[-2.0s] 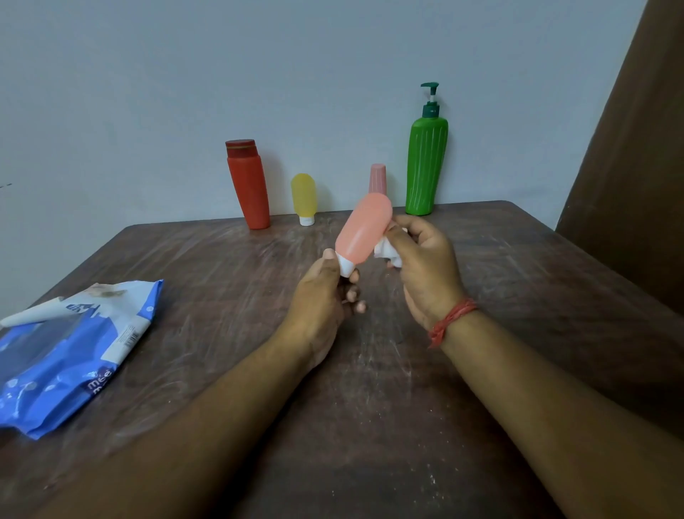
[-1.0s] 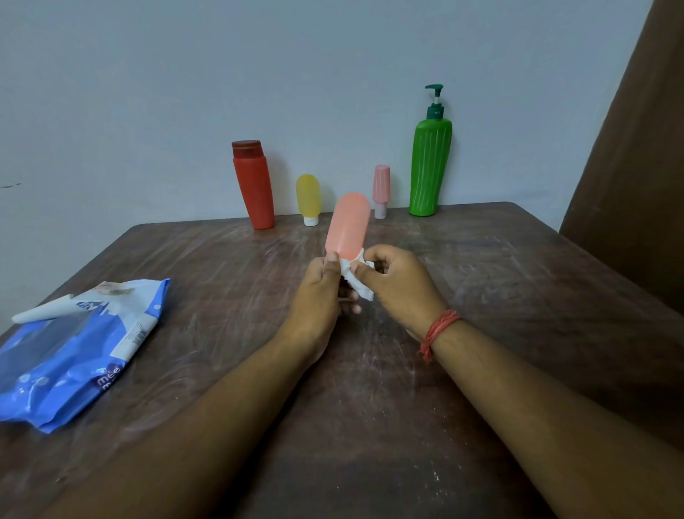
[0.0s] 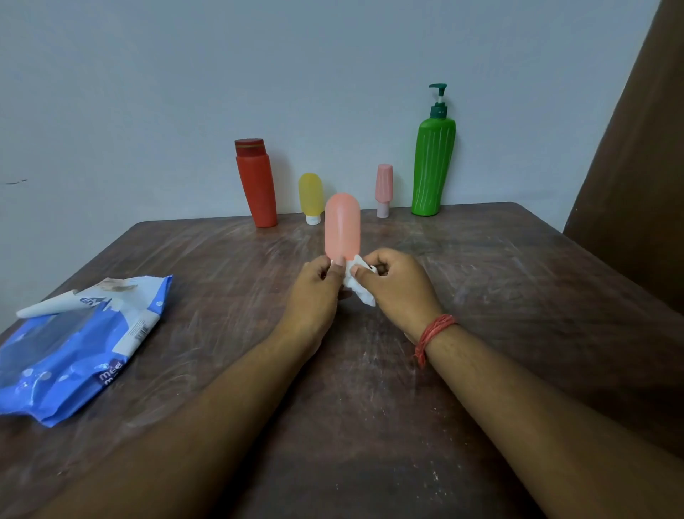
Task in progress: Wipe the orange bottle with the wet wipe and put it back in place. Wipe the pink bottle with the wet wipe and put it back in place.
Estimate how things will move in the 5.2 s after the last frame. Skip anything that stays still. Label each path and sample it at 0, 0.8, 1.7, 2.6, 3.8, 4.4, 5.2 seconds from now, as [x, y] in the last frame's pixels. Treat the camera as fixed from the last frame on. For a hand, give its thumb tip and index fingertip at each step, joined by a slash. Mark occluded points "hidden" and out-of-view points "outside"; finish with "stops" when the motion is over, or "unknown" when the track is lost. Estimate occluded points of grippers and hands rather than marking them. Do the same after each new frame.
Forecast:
orange squeeze bottle with white cap: [342, 230] [333, 234] [345, 238] [359, 195] hidden hidden [353, 198]
pink ribbed bottle: [384, 190] [384, 190] [384, 190] [384, 190] [389, 188] [392, 192] [324, 279]
white wet wipe: [359, 279] [365, 273] [405, 248] [422, 231] [429, 230] [438, 223] [372, 262]
left hand: [338, 256]/[353, 264] [351, 261]/[340, 257] [348, 261]/[325, 243] [357, 218]/[342, 208] [387, 187]/[390, 160] [387, 178]/[382, 166] [330, 258]/[327, 242]
right hand: [354, 264]/[357, 272] [358, 260]/[357, 260] [409, 238]/[406, 238] [427, 224]/[422, 225] [436, 221]/[431, 219] [444, 212]/[439, 215] [377, 263]/[369, 259]

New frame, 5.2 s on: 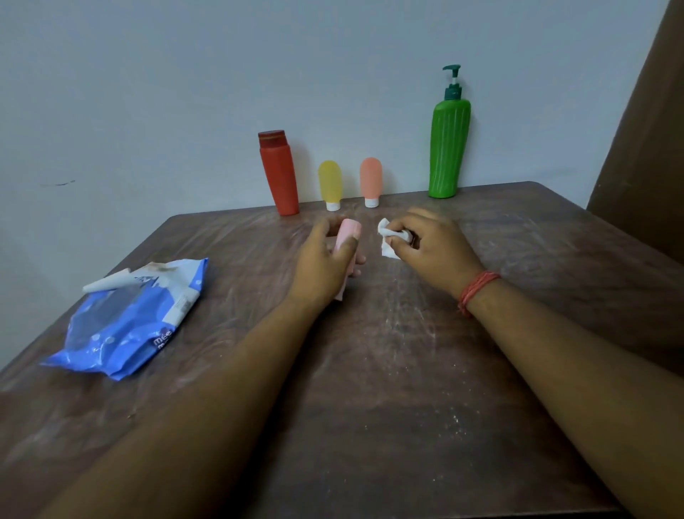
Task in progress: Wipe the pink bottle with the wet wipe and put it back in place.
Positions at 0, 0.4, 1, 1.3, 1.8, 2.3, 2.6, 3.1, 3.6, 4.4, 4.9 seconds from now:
pink ribbed bottle: [346, 255] [340, 259] [356, 245] [356, 245] [362, 242] [356, 240] [353, 236] [362, 245] [368, 237] [374, 238] [372, 249]
white wet wipe: [390, 238] [385, 236] [383, 226] [377, 227] [377, 216] [372, 226] [354, 256] [371, 231] [361, 242] [361, 247] [369, 235]
left hand: [351, 235]/[348, 221] [346, 262]/[350, 229] [360, 246]/[362, 228] [363, 272]/[367, 242] [366, 265]/[376, 232] [356, 269]/[370, 240] [353, 274]/[369, 240] [360, 285]/[382, 239] [366, 284]/[377, 242] [371, 263]/[360, 251] [371, 266]/[363, 251]
right hand: [395, 238]/[388, 235] [390, 234]/[382, 228] [394, 226]/[381, 208] [381, 240]/[372, 223] [387, 233]/[375, 222] [380, 238]/[369, 229] [371, 259]/[356, 252] [387, 241]/[370, 229] [384, 249]/[363, 241] [383, 255]/[363, 248] [389, 250]/[371, 240]

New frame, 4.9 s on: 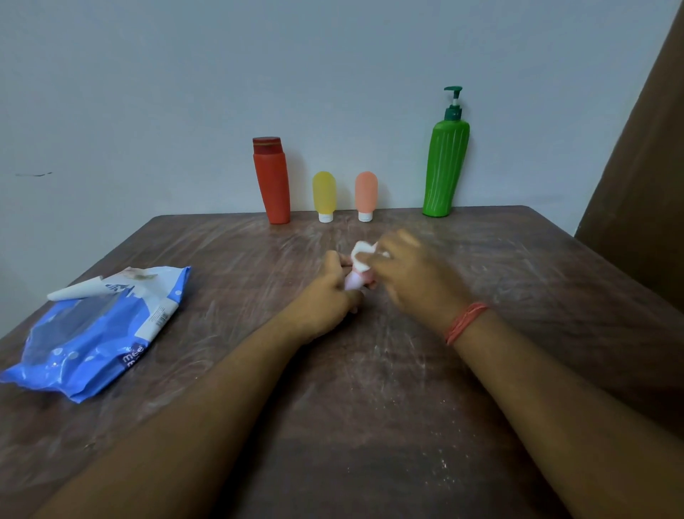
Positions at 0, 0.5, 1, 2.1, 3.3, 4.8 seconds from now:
pink ribbed bottle: [364, 269] [362, 249] [364, 259] [374, 267] [382, 263] [372, 253]
white wet wipe: [362, 255] [348, 264] [364, 246] [375, 246] [408, 232] [400, 234]
right hand: [382, 271]/[364, 260] [376, 272]/[355, 259] [392, 258]/[369, 242] [396, 260]/[378, 251] [426, 244]/[407, 234] [404, 234]/[393, 216]

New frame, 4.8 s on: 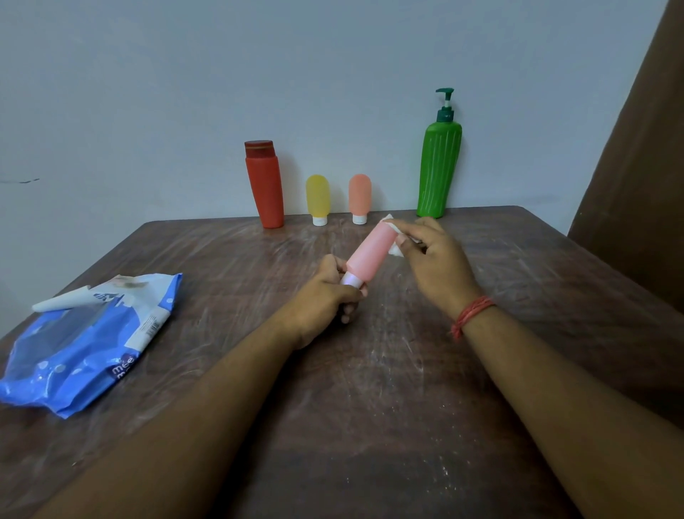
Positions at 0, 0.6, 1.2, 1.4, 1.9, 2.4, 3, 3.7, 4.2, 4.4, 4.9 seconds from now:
pink ribbed bottle: [368, 257] [367, 260] [357, 252] [341, 249] [361, 255] [362, 257] [362, 260] [371, 267] [377, 265] [359, 256] [348, 251]
white wet wipe: [395, 238] [409, 242] [386, 242] [367, 266] [382, 242] [384, 235] [377, 241] [393, 231] [405, 227] [374, 268] [376, 244]
left hand: [363, 294]/[349, 275] [359, 299]/[351, 277] [368, 296]/[368, 273] [359, 287]/[366, 273] [367, 300]/[367, 281] [366, 303]/[368, 285] [368, 304]/[373, 286] [373, 307]/[383, 280] [372, 307]/[381, 286] [362, 303]/[370, 287] [368, 291]/[369, 269]
right hand: [399, 237]/[388, 219] [393, 242]/[395, 240] [379, 237]/[375, 233] [353, 260]/[361, 271] [380, 236]/[380, 224] [378, 235]/[389, 228] [362, 249]/[379, 230] [377, 232]/[392, 221] [389, 228]/[409, 214] [358, 264]/[369, 238] [365, 247]/[365, 232]

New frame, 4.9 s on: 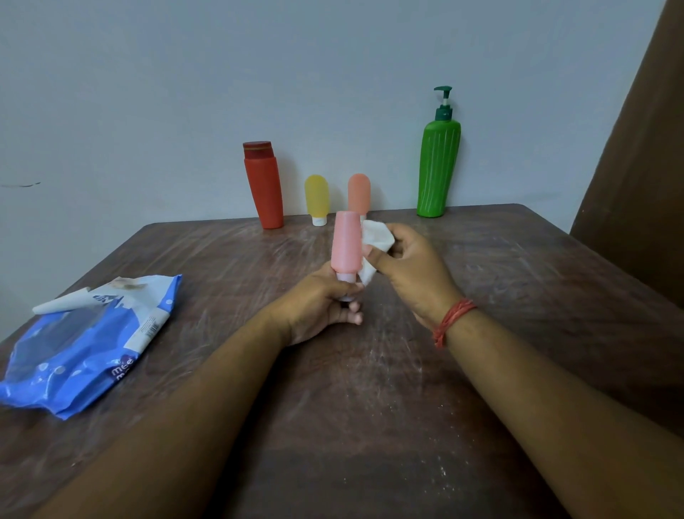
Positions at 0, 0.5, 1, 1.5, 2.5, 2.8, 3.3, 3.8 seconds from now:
pink ribbed bottle: [346, 250] [326, 242] [328, 234] [334, 231] [330, 232] [332, 236] [353, 246] [373, 256]
white wet wipe: [374, 243] [340, 260] [353, 269] [360, 264] [362, 264] [359, 263] [383, 227] [383, 228]
left hand: [366, 290]/[368, 268] [345, 270]/[346, 260] [334, 257]/[353, 247] [341, 260]/[358, 248] [338, 249]/[349, 248] [339, 254]/[347, 252] [352, 267]/[352, 262] [372, 279]/[372, 272]
right hand: [362, 246]/[362, 231] [352, 274]/[339, 255] [339, 277]/[348, 261] [350, 269]/[355, 259] [347, 271]/[339, 259] [351, 270]/[354, 265] [400, 220]/[390, 214] [394, 240]/[385, 226]

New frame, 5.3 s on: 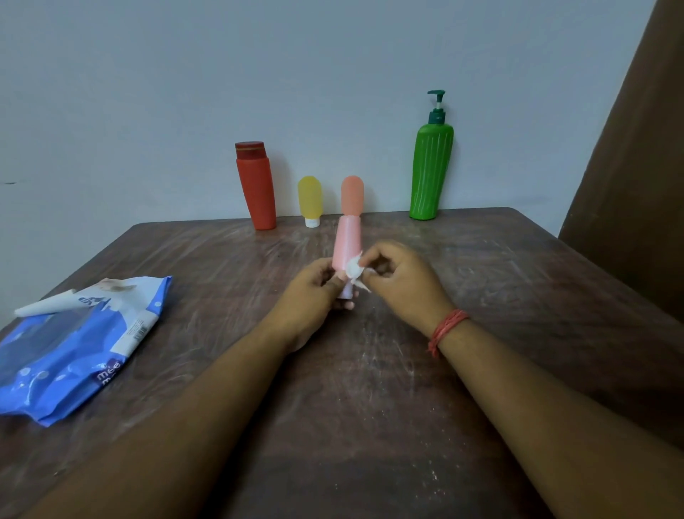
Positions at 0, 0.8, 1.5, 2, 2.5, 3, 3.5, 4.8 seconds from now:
pink ribbed bottle: [346, 251] [366, 247] [368, 266] [338, 282] [342, 276] [359, 254] [346, 232] [376, 252]
white wet wipe: [356, 272] [350, 263] [375, 247] [348, 277] [354, 270] [393, 238] [362, 244] [414, 227]
left hand: [346, 273]/[354, 270] [361, 282]/[367, 279] [363, 283]/[361, 266] [359, 283]/[355, 268] [356, 281]/[350, 255] [336, 259]/[338, 252] [345, 255]/[363, 270] [362, 263]/[370, 288]
right hand: [363, 274]/[362, 267] [361, 269]/[354, 265] [389, 245]/[386, 241] [362, 277]/[358, 274] [365, 267]/[360, 264] [401, 235]/[388, 227] [364, 246]/[357, 244] [395, 231]/[406, 231]

